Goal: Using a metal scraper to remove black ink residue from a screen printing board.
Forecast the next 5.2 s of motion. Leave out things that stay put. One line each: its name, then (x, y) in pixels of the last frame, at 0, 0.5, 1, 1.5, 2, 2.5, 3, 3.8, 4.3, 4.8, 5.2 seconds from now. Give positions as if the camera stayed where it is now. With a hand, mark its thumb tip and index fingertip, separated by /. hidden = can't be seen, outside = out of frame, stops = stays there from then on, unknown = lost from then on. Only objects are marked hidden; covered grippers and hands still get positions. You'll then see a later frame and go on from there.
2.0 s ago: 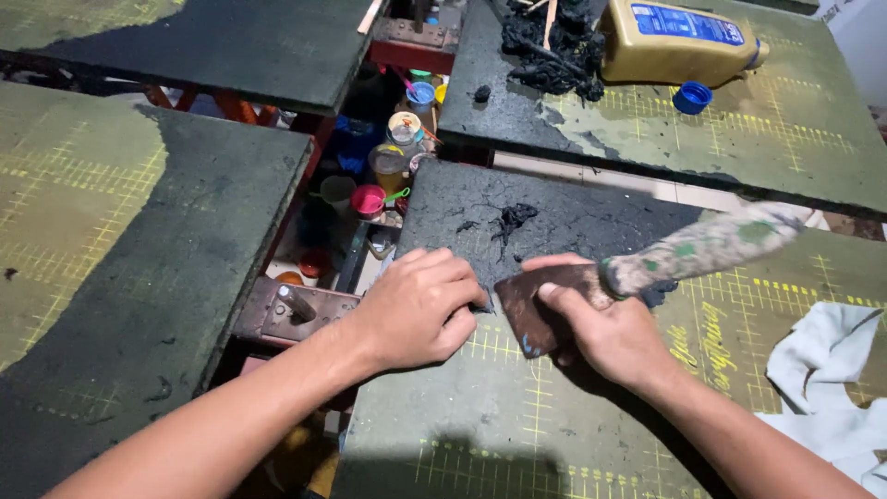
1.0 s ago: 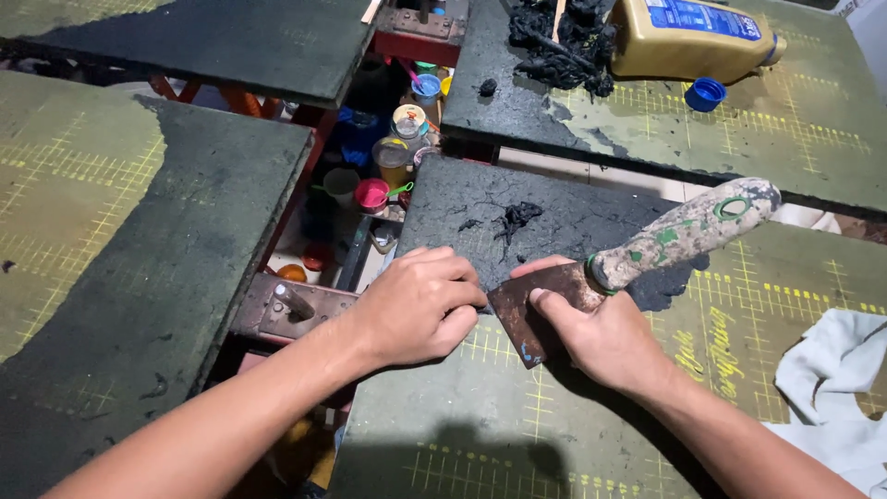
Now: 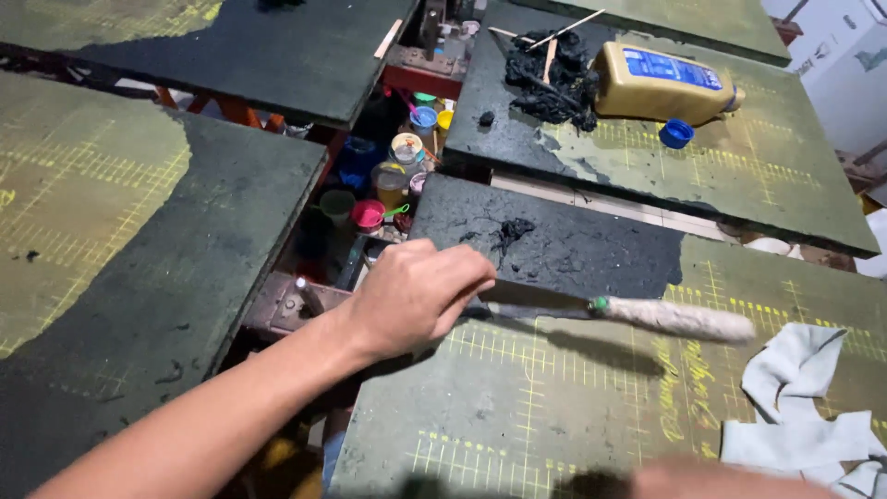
rusty metal scraper with paint-crusted handle: (603, 308) (585, 338) (583, 301) (575, 291) (575, 291) (577, 296) (564, 294) (567, 301) (561, 292) (583, 296) (580, 305)
left hand: (488, 281)/(485, 284) (518, 308)/(516, 310) (475, 330)/(476, 315) (493, 376)/(504, 315) (487, 379)/(501, 314) (488, 384)/(502, 316) (482, 380)/(490, 311) (492, 378)/(491, 317) (478, 370)/(483, 309) (467, 366)/(486, 316) (455, 349)/(467, 305)
right hand: (584, 474)/(582, 448) (586, 360)/(542, 303) (566, 336)/(543, 304) (567, 332)/(547, 303) (559, 326)/(532, 294) (567, 332)/(556, 314) (551, 334)/(550, 325) (581, 331)/(542, 305) (547, 332)/(518, 297) (578, 323)/(551, 282) (568, 336)/(571, 318)

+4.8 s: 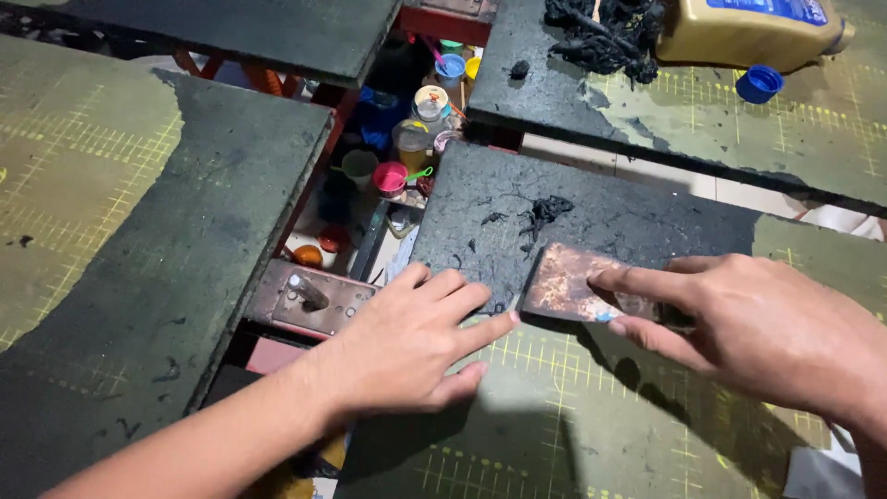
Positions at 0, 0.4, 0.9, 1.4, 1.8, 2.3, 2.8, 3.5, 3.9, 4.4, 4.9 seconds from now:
rusty metal scraper with paint-crusted handle: (626, 295) (622, 306) (605, 293) (603, 290) (632, 300) (593, 299) (595, 300) (615, 345) (604, 343) (596, 335) (609, 349)
left hand: (484, 374)/(508, 316) (470, 356)/(486, 303) (509, 413)/(521, 322) (504, 405)/(517, 315) (507, 413)/(547, 322) (504, 412)/(511, 329) (495, 410)/(508, 336) (460, 332)/(492, 308) (455, 335)/(493, 290) (455, 333)/(502, 292) (464, 337)/(507, 296)
right hand: (619, 329)/(587, 274) (605, 343)/(610, 319) (586, 339)/(578, 297) (606, 335)/(596, 306) (624, 349)/(603, 288) (582, 342)/(589, 320) (576, 350)/(566, 309) (614, 378)/(584, 331) (597, 369)/(563, 327) (592, 366)/(561, 319) (612, 377)/(581, 332)

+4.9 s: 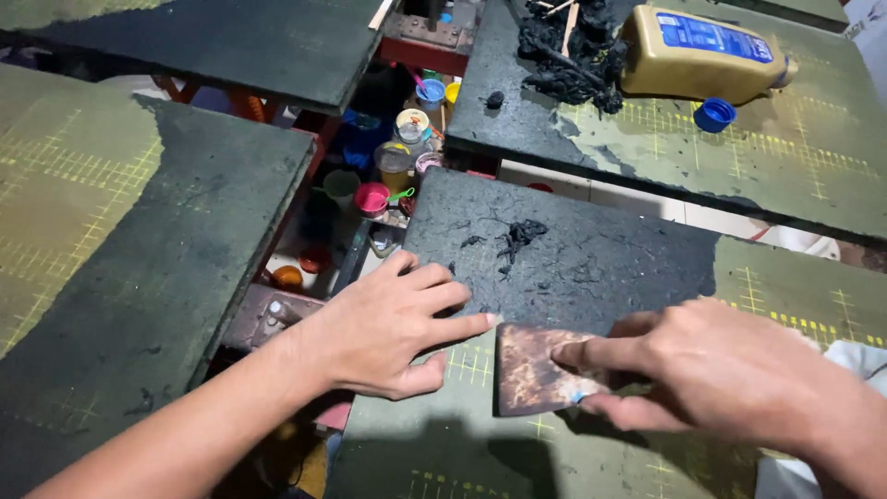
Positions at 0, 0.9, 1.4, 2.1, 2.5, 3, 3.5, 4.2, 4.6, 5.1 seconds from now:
rusty metal scraper with paint-crusted handle: (585, 370) (567, 362) (560, 355) (559, 357) (589, 366) (558, 361) (563, 360) (582, 369) (559, 360) (555, 356)
left hand: (446, 362)/(487, 320) (445, 411)/(485, 375) (435, 363)/(470, 323) (445, 346)/(474, 331) (448, 359)/(486, 333) (442, 355)/(472, 332) (442, 354)/(468, 329) (450, 373)/(482, 342) (456, 362)/(472, 339) (451, 356)/(465, 337)
right hand: (588, 398)/(559, 354) (565, 400)/(549, 357) (557, 399)/(561, 363) (551, 398)/(567, 364) (591, 402)/(572, 355) (545, 405)/(555, 370) (558, 406)/(565, 375) (577, 405)/(558, 364) (541, 408)/(570, 376) (540, 405)/(563, 370)

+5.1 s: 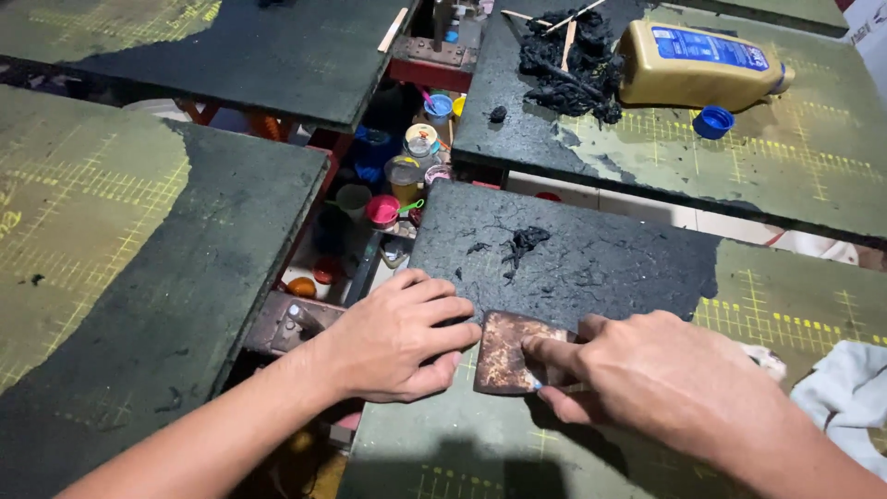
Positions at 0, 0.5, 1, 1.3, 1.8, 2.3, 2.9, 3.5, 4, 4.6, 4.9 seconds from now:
rusty metal scraper with paint-crusted handle: (556, 355) (574, 365) (560, 362) (557, 361) (550, 354) (575, 365) (561, 358) stops
left hand: (455, 355)/(468, 337) (457, 365)/(479, 324) (455, 359)/(472, 318) (446, 349)/(467, 314) (448, 357)/(460, 322) (446, 355)/(476, 328) (449, 352)/(468, 334) (455, 358)/(465, 334) (454, 358)/(460, 335) (457, 357)/(462, 336) (452, 346)/(471, 313)
right hand: (542, 403)/(564, 369) (570, 401)/(567, 365) (550, 398)/(554, 364) (556, 399)/(558, 369) (544, 395)/(565, 370) (573, 396)/(553, 357) (556, 395)/(567, 366) (549, 405)/(564, 372) (548, 402)/(587, 378) (549, 391)/(553, 363) (552, 395)/(574, 373)

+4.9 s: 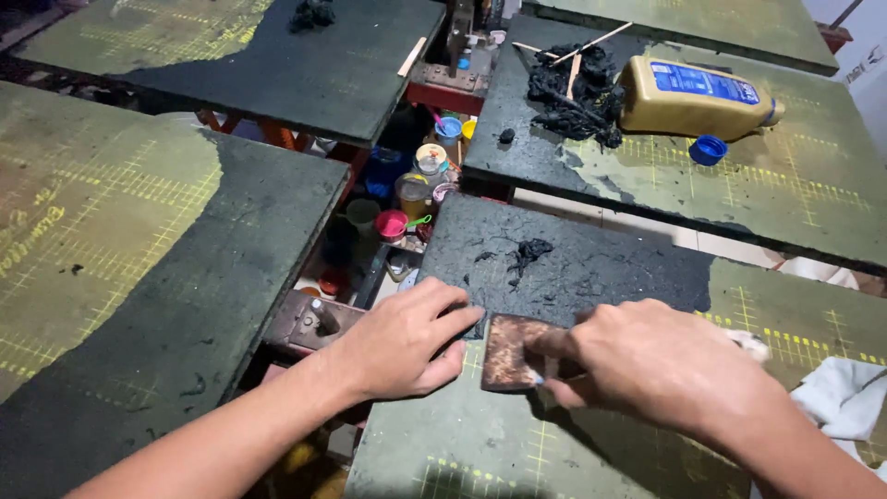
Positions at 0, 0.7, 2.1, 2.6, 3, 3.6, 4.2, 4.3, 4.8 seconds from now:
rusty metal scraper with paint-crusted handle: (554, 355) (542, 350) (546, 355) (541, 351) (584, 339) (539, 351) (530, 343) (531, 343) (561, 352)
left hand: (457, 339)/(476, 309) (457, 342)/(469, 327) (442, 348)/(466, 322) (443, 350)/(465, 323) (449, 355)/(483, 320) (437, 339)/(467, 312) (435, 356)/(463, 320) (434, 358)/(462, 321) (444, 357)/(474, 327)
right hand: (550, 385)/(571, 367) (535, 392)/(561, 364) (531, 386)/(541, 361) (529, 384)/(535, 352) (587, 379)/(592, 357) (527, 384)/(537, 359) (514, 382)/(525, 341) (516, 377)/(534, 345) (556, 385)/(544, 345)

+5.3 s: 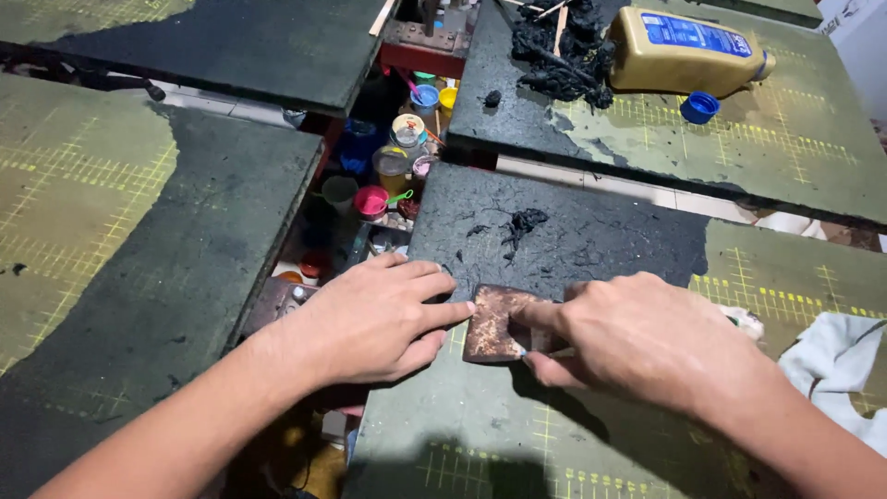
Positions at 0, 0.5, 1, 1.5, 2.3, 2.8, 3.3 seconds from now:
rusty metal scraper with paint-crusted handle: (538, 327) (536, 321) (577, 326) (557, 309) (554, 327) (547, 321) (555, 327)
left hand: (440, 339)/(465, 309) (441, 332)/(462, 307) (448, 351)/(468, 302) (469, 394)/(501, 317) (472, 411)/(491, 327) (467, 401)/(487, 320) (472, 410)/(498, 327)
right hand: (530, 363)/(541, 329) (520, 353)/(518, 313) (573, 360)/(557, 316) (549, 348)/(529, 298) (538, 367)/(513, 305) (536, 358)/(503, 299) (546, 369)/(547, 320)

